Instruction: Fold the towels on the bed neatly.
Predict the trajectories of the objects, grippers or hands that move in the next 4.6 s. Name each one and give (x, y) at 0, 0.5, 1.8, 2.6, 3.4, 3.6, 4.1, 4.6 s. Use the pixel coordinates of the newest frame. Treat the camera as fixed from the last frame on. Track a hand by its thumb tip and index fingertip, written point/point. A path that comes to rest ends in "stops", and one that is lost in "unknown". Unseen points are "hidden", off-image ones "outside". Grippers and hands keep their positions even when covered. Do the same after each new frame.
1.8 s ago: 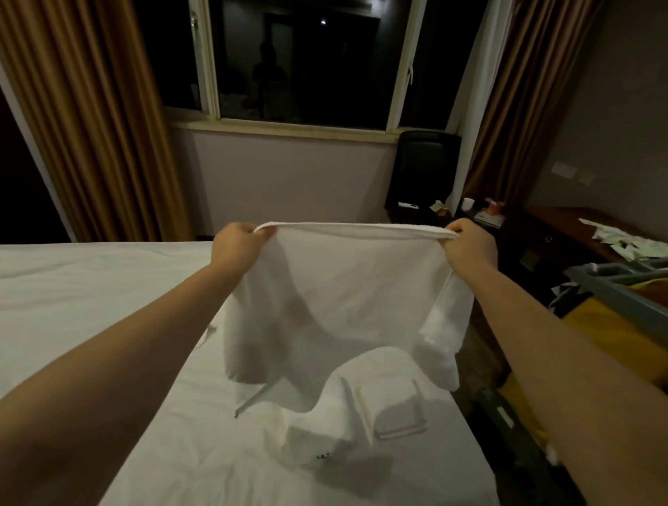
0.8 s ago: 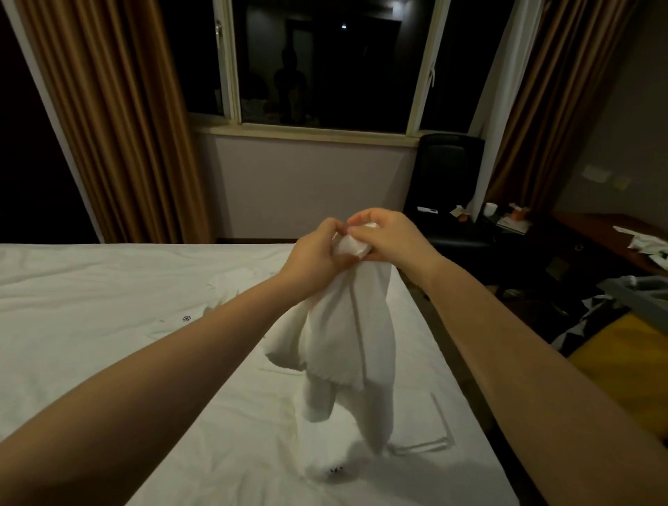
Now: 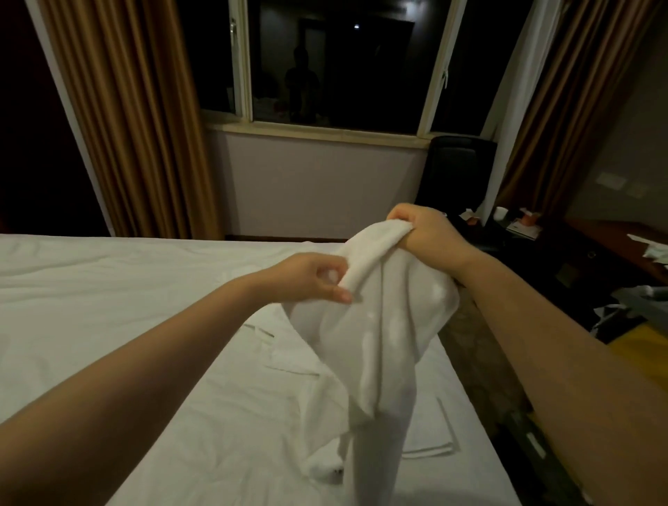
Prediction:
plain white towel: (376, 334) (400, 301) (341, 337) (255, 335) (171, 292) (178, 333) (209, 474) (220, 465)
left hand: (352, 299)/(349, 280) (376, 311)/(383, 298) (318, 244)/(302, 249) (150, 264)/(158, 258) (23, 264)/(43, 257) (26, 373)/(50, 366) outside (130, 450)/(135, 455)
right hand: (386, 232)/(386, 235) (418, 230)/(417, 228) (428, 344)/(429, 337) (365, 266)/(367, 260) (268, 229)/(272, 231) (277, 288)/(278, 289) (298, 437)/(298, 446) (279, 389)/(280, 394)

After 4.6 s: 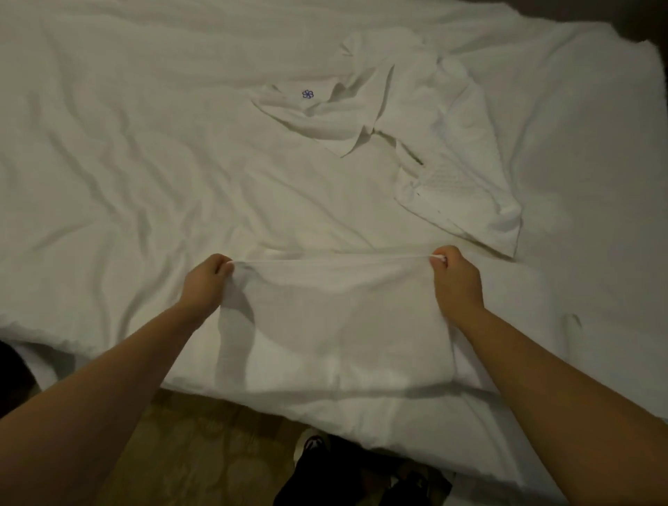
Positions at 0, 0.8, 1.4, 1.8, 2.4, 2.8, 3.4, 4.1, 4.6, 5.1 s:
plain white towel: (336, 323) (334, 312) (326, 313) (327, 317) (303, 330) (306, 331) (312, 344) (262, 342) (236, 320) (237, 325)
left hand: (227, 264)/(233, 270) (266, 252)/(251, 257) (235, 292)/(230, 298) (233, 357)/(232, 371) (195, 362)/(203, 366) (205, 363)/(201, 366) (210, 367)/(184, 365) (284, 355)/(293, 351) (213, 338)/(204, 328) (209, 335)/(189, 326)
right hand: (435, 255)/(432, 260) (416, 253)/(418, 252) (390, 268)/(413, 244) (407, 351)/(442, 325) (405, 376)/(410, 370) (408, 367)/(406, 383) (398, 362)/(413, 355) (282, 330)/(302, 308) (218, 325)/(222, 298) (262, 325)/(273, 288)

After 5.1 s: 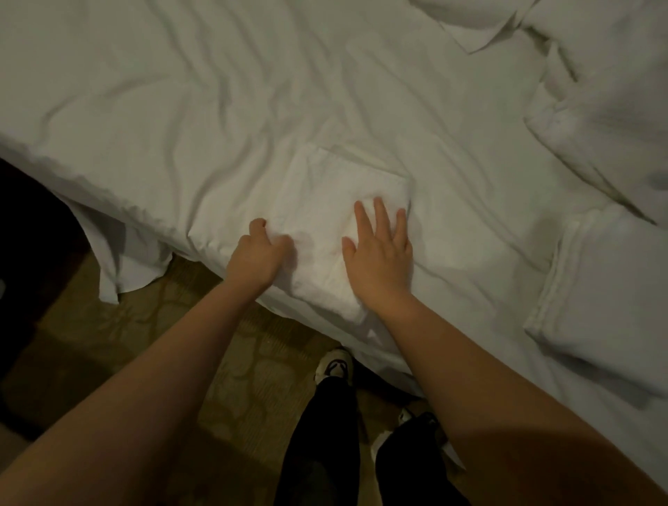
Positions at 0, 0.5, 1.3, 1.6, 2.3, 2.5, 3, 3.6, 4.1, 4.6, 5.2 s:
plain white towel: (334, 224) (434, 274) (660, 302) outside (667, 318) stops
white waffle-textured towel: (603, 104) (603, 104) (603, 104) (603, 104) (615, 57) (597, 61) outside outside outside hidden hidden
left hand: (286, 234)/(262, 221) (396, 280)/(393, 283) (635, 312)/(582, 280) (659, 304)/(653, 256) outside/(628, 209) (620, 240)/(576, 197) (579, 168)/(544, 112) unknown
right hand: (346, 235)/(364, 197) (477, 284)/(474, 262) outside outside outside (615, 190)/(665, 177) outside unknown

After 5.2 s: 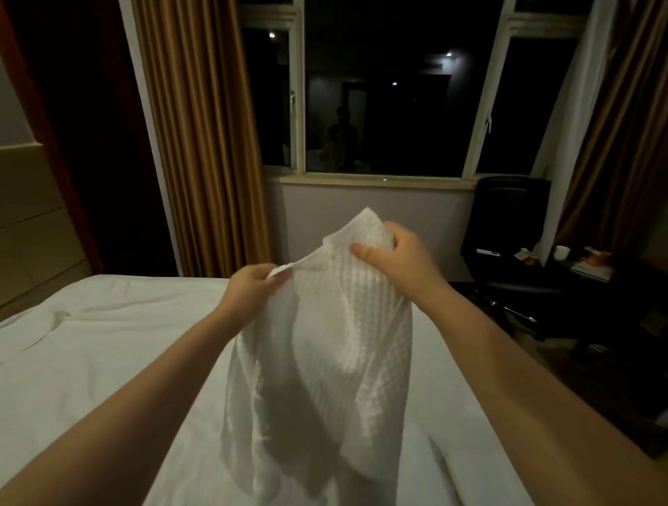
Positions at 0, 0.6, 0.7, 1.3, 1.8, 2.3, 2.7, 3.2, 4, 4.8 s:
white waffle-textured towel: (324, 365) (311, 372) (311, 367) (309, 378) (302, 420) (323, 359) (321, 369) (282, 464) (285, 483) (287, 443)
left hand: (289, 266)/(286, 291) (285, 272)/(285, 285) (275, 291)/(277, 311) (309, 290)/(305, 313) (306, 298)/(315, 304) (292, 367)/(287, 369) (291, 331)/(284, 353) (285, 302)/(291, 318) (283, 295)/(284, 326) (281, 323)/(290, 331)
right hand: (349, 240)/(358, 235) (292, 263)/(308, 270) (309, 234)/(324, 244) (301, 296)/(293, 241) (282, 326)/(293, 320) (336, 237)/(349, 256) (344, 248)/(355, 266) (298, 290)/(298, 284) (277, 327)/(284, 306) (307, 379)/(316, 373)

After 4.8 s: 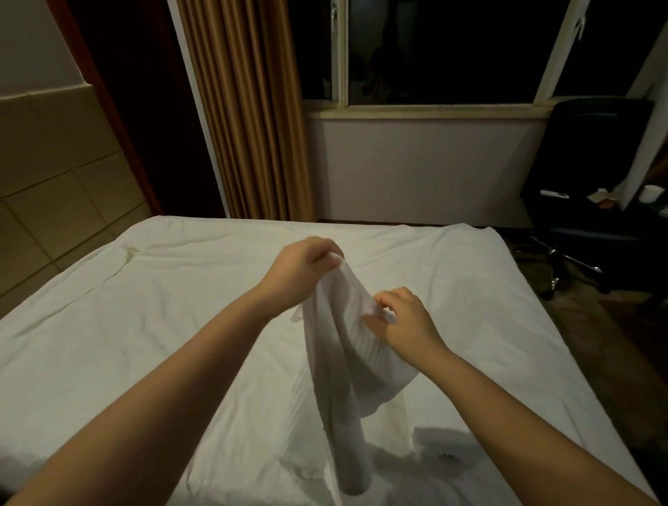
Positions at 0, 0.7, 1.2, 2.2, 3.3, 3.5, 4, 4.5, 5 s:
white waffle-textured towel: (344, 365) (314, 288) (364, 313) (355, 361) (349, 312) (348, 305) (299, 312) (325, 321) (308, 266)
left hand: (335, 253)/(345, 261) (249, 166)/(257, 178) (234, 247)/(237, 252) (304, 327)/(316, 328) (286, 157)/(308, 147) (268, 159)/(290, 150) (212, 176)/(232, 172) (173, 236)/(186, 225) (193, 231)/(204, 223)
right hand: (361, 310)/(369, 305) (449, 250)/(449, 255) (445, 212)/(446, 216) (397, 332)/(390, 306) (350, 261)/(357, 249) (383, 293)/(386, 291) (408, 286)/(415, 281) (398, 211)/(405, 215) (369, 170)/(373, 176)

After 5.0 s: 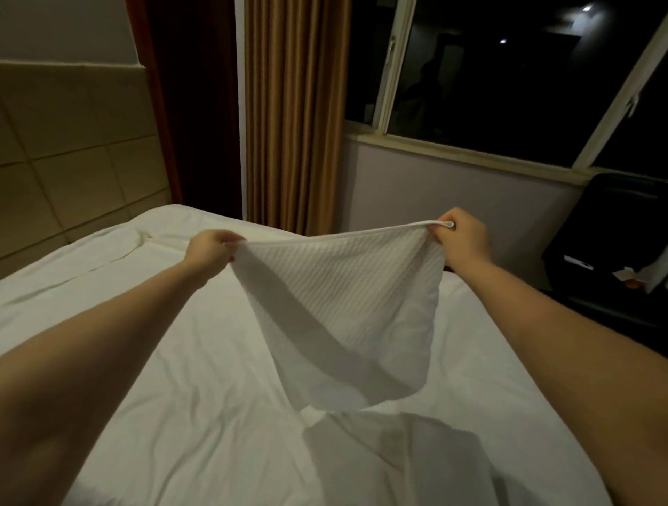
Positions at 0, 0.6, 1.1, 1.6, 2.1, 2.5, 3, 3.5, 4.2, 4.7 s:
white waffle-textured towel: (344, 313) (340, 397) (326, 493) (311, 491) (313, 494) (315, 486) (317, 487) (306, 484) (314, 489) (313, 483)
left hand: (227, 248)/(240, 241) (236, 393)/(249, 388) outside (238, 435)/(245, 428) (247, 439)/(244, 437) (274, 459)/(274, 450) (252, 468)/(253, 461) (220, 462)/(222, 459) outside outside
right hand: (432, 224)/(435, 230) (440, 371)/(455, 379) (415, 483)/(419, 489) (374, 416)/(374, 417) (374, 419)/(374, 422) (319, 447)/(313, 424) (287, 474)/(281, 468) (252, 441)/(254, 415) (351, 474)/(366, 450) (370, 499)/(387, 462)

